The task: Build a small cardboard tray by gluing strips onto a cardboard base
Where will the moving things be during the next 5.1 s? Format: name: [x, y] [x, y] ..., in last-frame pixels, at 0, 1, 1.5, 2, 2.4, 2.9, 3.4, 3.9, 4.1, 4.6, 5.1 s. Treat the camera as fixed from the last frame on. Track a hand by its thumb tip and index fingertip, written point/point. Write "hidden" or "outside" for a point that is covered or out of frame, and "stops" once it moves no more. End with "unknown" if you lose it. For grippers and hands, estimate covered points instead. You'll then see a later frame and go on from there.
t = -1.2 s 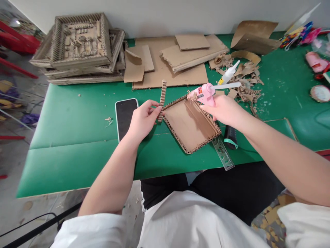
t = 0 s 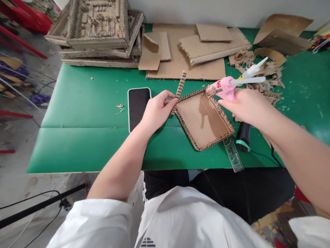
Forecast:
pink hot glue gun: [225, 88] [226, 87] [231, 84] [248, 83] [248, 96] [254, 98] [268, 92] [328, 103] [316, 112] [308, 122] [328, 121]
narrow corrugated cardboard strip: [179, 91] [179, 91] [179, 91] [179, 90] [178, 89] [195, 91] [178, 74] [195, 94] stops
left hand: [176, 100]/[175, 101] [176, 100]/[175, 101] [176, 100]/[175, 101] [176, 99]/[175, 100] [175, 99]/[174, 99] [187, 98]/[185, 100] [177, 86]/[175, 88] [190, 96]/[188, 98] stops
right hand: [221, 101]/[221, 105] [219, 102]/[218, 102] [220, 102]/[220, 102] [236, 94]/[232, 101] [239, 104]/[239, 105] [244, 105]/[239, 109] [252, 99]/[250, 103] [313, 108]/[314, 105] [308, 113]/[311, 115] [302, 122]/[300, 130] [289, 85]/[277, 83]

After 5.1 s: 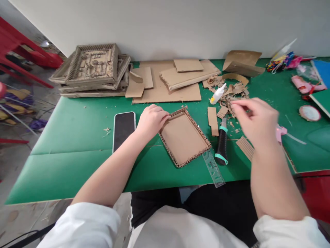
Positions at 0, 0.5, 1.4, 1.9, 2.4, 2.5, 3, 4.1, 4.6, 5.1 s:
pink hot glue gun: [281, 133] [281, 133] [275, 131] stops
narrow corrugated cardboard strip: [174, 114] [175, 113] [174, 113] [174, 114] [173, 115] [172, 115] [169, 114] [172, 94] [178, 87] [173, 104]
small cardboard tray: [184, 138] [184, 138] [184, 138] [184, 138] [184, 138] [184, 138] [184, 138] [184, 138] [182, 130] [182, 137]
left hand: [170, 115]/[169, 117] [170, 115]/[170, 116] [169, 116]/[168, 116] [170, 116]/[170, 117] [168, 117]/[168, 118] [168, 117]/[168, 118] [167, 128]/[157, 109] [222, 184]/[221, 164] [199, 167]/[193, 136] [182, 168]/[187, 145]
right hand: [237, 106]/[232, 104] [281, 141]/[288, 136] [279, 142]/[281, 145] [191, 106]/[185, 104] [182, 111]/[180, 111] [182, 111]/[179, 112] [186, 108]/[183, 109] [185, 105]/[185, 103] [187, 101]/[187, 100] [185, 108]/[184, 108]

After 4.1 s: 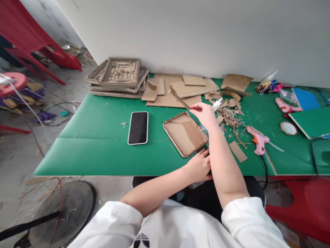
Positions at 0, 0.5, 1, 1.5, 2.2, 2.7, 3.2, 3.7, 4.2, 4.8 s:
narrow corrugated cardboard strip: [181, 101] [186, 97] [181, 108] [172, 121] stops
small cardboard tray: [185, 134] [185, 130] [185, 135] [177, 145] stops
left hand: [214, 177]/[215, 161] [197, 159]/[194, 135] [184, 160]/[189, 142] [159, 111]/[160, 109] [163, 123]/[161, 125] stops
right hand: [190, 110]/[190, 109] [192, 107]/[192, 107] [190, 113]/[189, 112] [184, 120]/[182, 122] [183, 124]/[182, 125] stops

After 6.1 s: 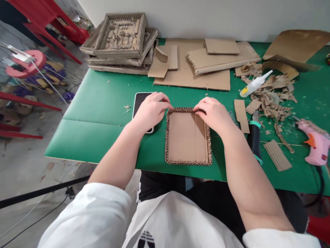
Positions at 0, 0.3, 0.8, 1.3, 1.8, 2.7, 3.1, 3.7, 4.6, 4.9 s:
left hand: [161, 107]/[172, 110] [163, 107]/[173, 111] [162, 108]/[172, 112] [163, 108]/[172, 113] [163, 107]/[174, 106] [171, 109]/[175, 109] [175, 110]/[178, 107] [178, 112]/[181, 112] [178, 112]/[182, 112] [178, 110]/[184, 105]
right hand: [198, 111]/[194, 112] [198, 109]/[193, 113] [199, 109]/[193, 113] [199, 109]/[193, 113] [199, 109]/[193, 113] [198, 108]/[194, 112] [216, 105]/[204, 110] [212, 108]/[202, 114] [211, 108]/[203, 115] [209, 107]/[199, 109]

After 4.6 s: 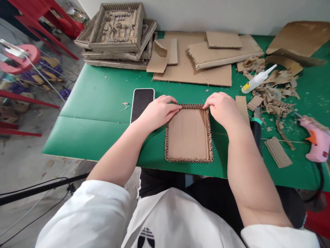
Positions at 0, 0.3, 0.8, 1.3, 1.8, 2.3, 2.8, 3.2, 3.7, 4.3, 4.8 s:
left hand: [178, 109]/[182, 109] [178, 107]/[185, 102] [179, 109]/[185, 104] [169, 108]/[180, 100] [171, 108]/[179, 105] [171, 108]/[177, 106] [171, 108]/[178, 107] [178, 110]/[185, 109] [179, 110]/[184, 109] [178, 110]/[185, 109] [163, 104]/[178, 95]
right hand: [212, 105]/[203, 112] [210, 103]/[199, 106] [198, 106]/[189, 110] [196, 107]/[184, 109] [193, 108]/[183, 109] [191, 107]/[184, 110] [196, 107]/[185, 107] [201, 106]/[188, 102] [199, 106]/[188, 104] [205, 106]/[192, 102] [206, 105]/[193, 104]

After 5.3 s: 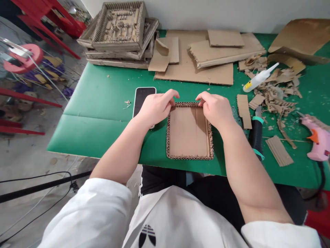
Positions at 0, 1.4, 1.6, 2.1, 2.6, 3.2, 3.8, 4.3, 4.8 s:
left hand: [166, 104]/[178, 98] [173, 105]/[178, 107] [173, 105]/[178, 107] [173, 106]/[178, 108] [175, 106]/[182, 107] [178, 106]/[182, 108] [171, 102]/[180, 103] [174, 104]/[181, 107] [170, 104]/[183, 101]
right hand: [208, 104]/[196, 101] [212, 105]/[200, 103] [210, 104]/[199, 104] [210, 104]/[200, 105] [211, 104]/[199, 105] [209, 106]/[198, 106] [199, 105]/[187, 105] [196, 106]/[186, 108] [209, 101]/[195, 99]

